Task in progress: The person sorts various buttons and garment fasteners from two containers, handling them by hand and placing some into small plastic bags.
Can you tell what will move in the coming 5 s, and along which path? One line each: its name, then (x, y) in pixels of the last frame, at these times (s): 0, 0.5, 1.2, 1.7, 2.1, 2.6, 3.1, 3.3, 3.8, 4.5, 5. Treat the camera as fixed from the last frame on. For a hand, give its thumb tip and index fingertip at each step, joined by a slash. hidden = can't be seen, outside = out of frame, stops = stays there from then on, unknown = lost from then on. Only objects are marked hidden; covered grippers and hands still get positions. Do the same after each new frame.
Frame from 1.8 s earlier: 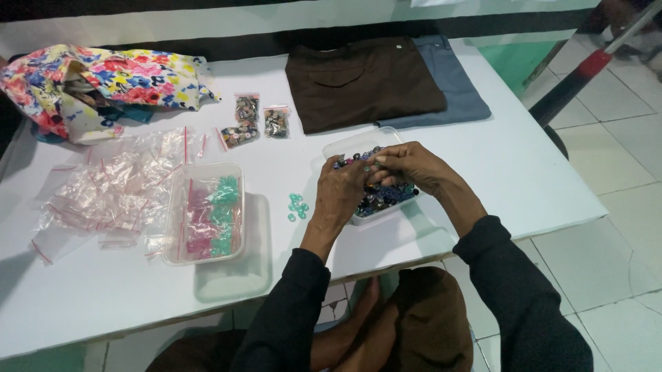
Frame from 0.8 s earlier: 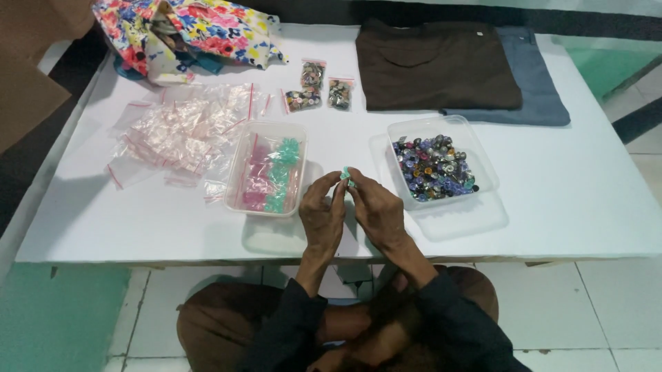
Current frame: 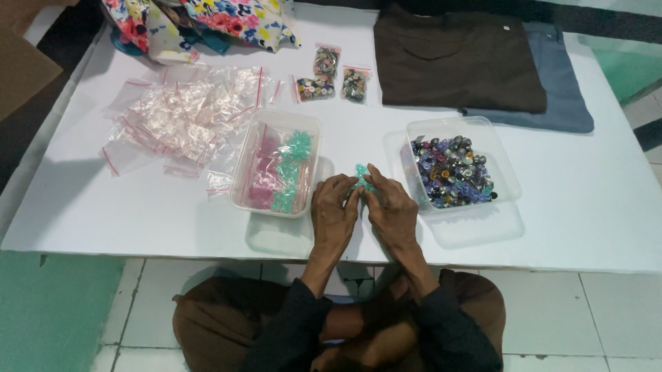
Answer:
small clear zip bag: hidden hidden hidden hidden hidden hidden hidden hidden (169, 180) (270, 243) (360, 220)
left hand: (361, 188)/(359, 181) (347, 191)/(351, 166) (342, 205)/(341, 166) (347, 191)/(349, 165) (350, 207)/(344, 193) (147, 218)/(153, 199) (148, 181)/(150, 162) (154, 172)/(147, 157) (171, 177)/(153, 160) (259, 245)/(264, 240) (353, 223)/(359, 219)
right hand: (365, 192)/(368, 166) (359, 188)/(368, 158) (345, 203)/(349, 166) (352, 200)/(349, 167) (355, 201)/(349, 175) (209, 255)/(185, 243) (187, 178)/(185, 164) (186, 177)/(174, 161) (178, 182)/(171, 173) (285, 243)/(284, 227) (364, 216)/(367, 202)

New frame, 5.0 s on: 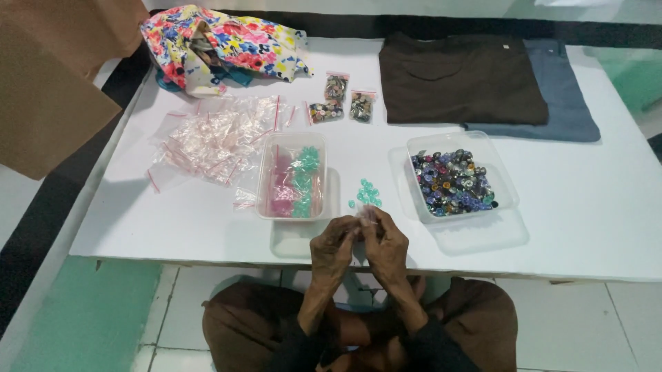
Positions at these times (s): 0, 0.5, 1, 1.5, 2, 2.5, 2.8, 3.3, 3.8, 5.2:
small clear zip bag: (361, 222) (344, 218) (351, 221) (375, 231) (368, 240) (366, 238) (378, 242) (376, 281) (370, 275) (335, 207)
left hand: (355, 225)/(360, 221) (323, 214)/(323, 205) (346, 237)/(316, 218) (365, 235)/(361, 224) (361, 229)/(365, 232) (358, 229)/(364, 222) (375, 253)/(386, 235) (375, 284)/(367, 274) (364, 280)/(359, 276) (329, 212)/(328, 206)
right hand: (365, 219)/(369, 206) (362, 218)/(354, 215) (367, 225)/(370, 226) (371, 244)/(361, 235) (371, 239)/(366, 237) (382, 244)/(368, 238) (389, 257)/(382, 251) (410, 290)/(381, 271) (386, 281)/(378, 275) (357, 193)/(358, 183)

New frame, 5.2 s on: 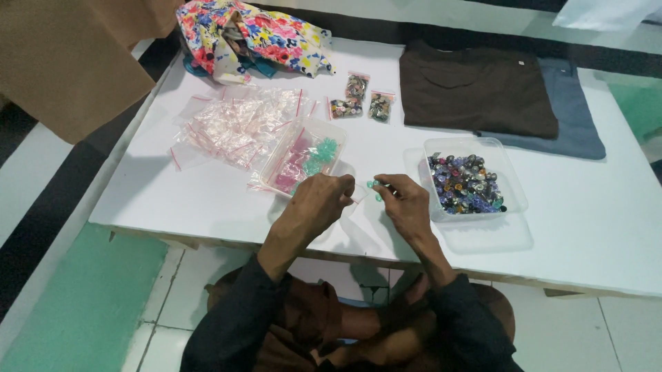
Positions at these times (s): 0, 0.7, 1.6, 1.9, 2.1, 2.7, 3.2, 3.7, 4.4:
small clear zip bag: (354, 198) (365, 204) (367, 201) (369, 204) (352, 195) (362, 196) (367, 204) (355, 194) (359, 187)
bunch of teal buttons: (375, 188) (379, 194) (382, 186) (371, 197) (381, 183) (384, 185) (374, 191) (372, 185) (357, 195)
left hand: (347, 202)/(347, 197) (363, 199)/(364, 196) (361, 198)/(360, 195) (366, 197)/(364, 195) (349, 190)/(348, 187) (357, 195)/(356, 192) (365, 195)/(364, 195) (353, 193)/(350, 192) (356, 178)/(357, 180)
right hand: (375, 186)/(377, 177) (380, 185)/(376, 174) (384, 184)/(385, 175) (374, 186)/(373, 176) (390, 187)/(391, 179) (395, 191)/(392, 185) (377, 187)/(374, 179) (383, 189)/(371, 174) (384, 170)/(381, 157)

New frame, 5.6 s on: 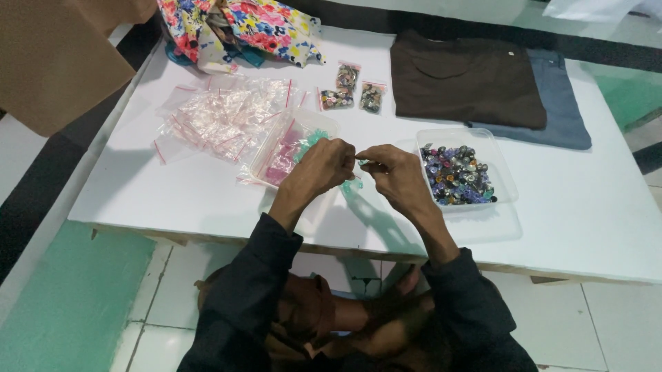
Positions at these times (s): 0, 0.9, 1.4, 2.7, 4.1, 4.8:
small clear zip bag: (351, 180) (348, 179) (351, 182) (366, 206) (315, 148) (314, 147)
bunch of teal buttons: (349, 187) (344, 187) (348, 190) (364, 213) (323, 146) (321, 148)
clear tub of bagged pink and teal buttons: (299, 152) (299, 152) (299, 152) (299, 152) (314, 154) (313, 155)
left hand: (344, 169)/(346, 174) (343, 170)/(342, 173) (345, 172)/(346, 172) (371, 195)/(372, 196) (296, 155)/(296, 139) (295, 168)/(293, 146)
right hand: (364, 166)/(356, 155) (374, 162)/(373, 154) (355, 177)/(355, 165) (376, 194)/(373, 192) (332, 147)/(333, 133) (321, 163)/(325, 155)

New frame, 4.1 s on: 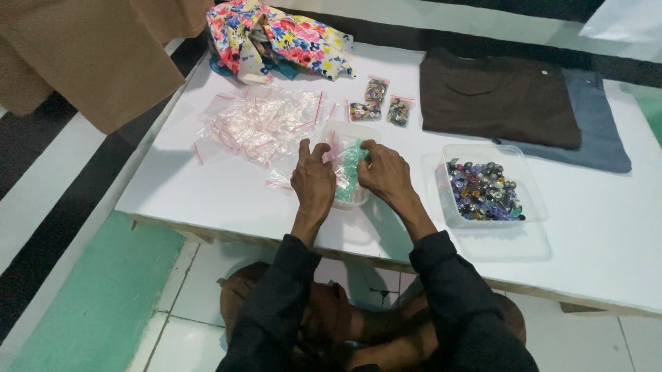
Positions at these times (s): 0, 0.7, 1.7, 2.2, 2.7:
left hand: (327, 165)/(328, 151) (324, 178)/(324, 157) (326, 174)/(334, 157) (328, 180)/(334, 157) (339, 155)/(343, 140)
right hand: (362, 160)/(364, 146) (351, 175)/(355, 167) (339, 174)/(340, 166) (340, 173)/(339, 167) (351, 172)/(357, 148)

